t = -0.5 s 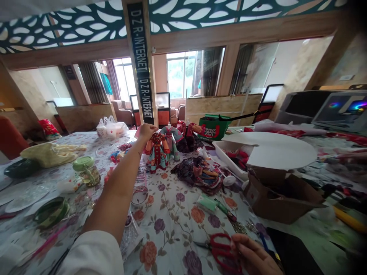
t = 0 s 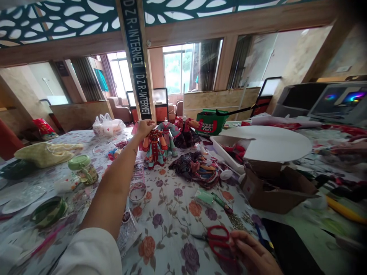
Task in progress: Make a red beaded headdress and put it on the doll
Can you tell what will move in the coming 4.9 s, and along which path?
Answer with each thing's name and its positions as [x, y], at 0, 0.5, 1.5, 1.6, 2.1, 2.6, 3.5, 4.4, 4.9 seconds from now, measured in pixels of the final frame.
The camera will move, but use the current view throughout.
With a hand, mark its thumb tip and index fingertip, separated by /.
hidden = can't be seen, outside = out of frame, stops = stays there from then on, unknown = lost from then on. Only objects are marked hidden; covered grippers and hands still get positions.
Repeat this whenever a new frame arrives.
small white mannequin form: [227, 175] [227, 175] [227, 175] [227, 175] [227, 175] [227, 175] hidden hidden [185, 158]
left hand: [156, 123]/[155, 122] [155, 122]/[154, 122] [156, 122]/[155, 121] [156, 122]/[155, 121] [158, 123]/[157, 121] [216, 190]/[219, 170] [203, 209]/[206, 199] [205, 209]/[208, 202] [172, 195]/[175, 195]
right hand: [233, 237]/[231, 232] [234, 239]/[231, 235] [236, 240]/[233, 237] [235, 239]/[231, 235] [234, 239]/[231, 236] [220, 248]/[214, 237] [215, 176]/[217, 171] unknown

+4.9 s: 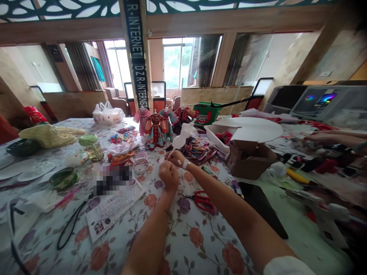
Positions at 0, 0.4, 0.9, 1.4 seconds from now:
small white mannequin form: [183, 137] [161, 138] [158, 138] [157, 137]
left hand: [172, 165]/[174, 166] [164, 160]/[161, 157] [161, 160]/[159, 158] unknown
right hand: [163, 157]/[162, 155] [158, 158]/[158, 155] [156, 161]/[157, 159] [155, 160]/[155, 156]

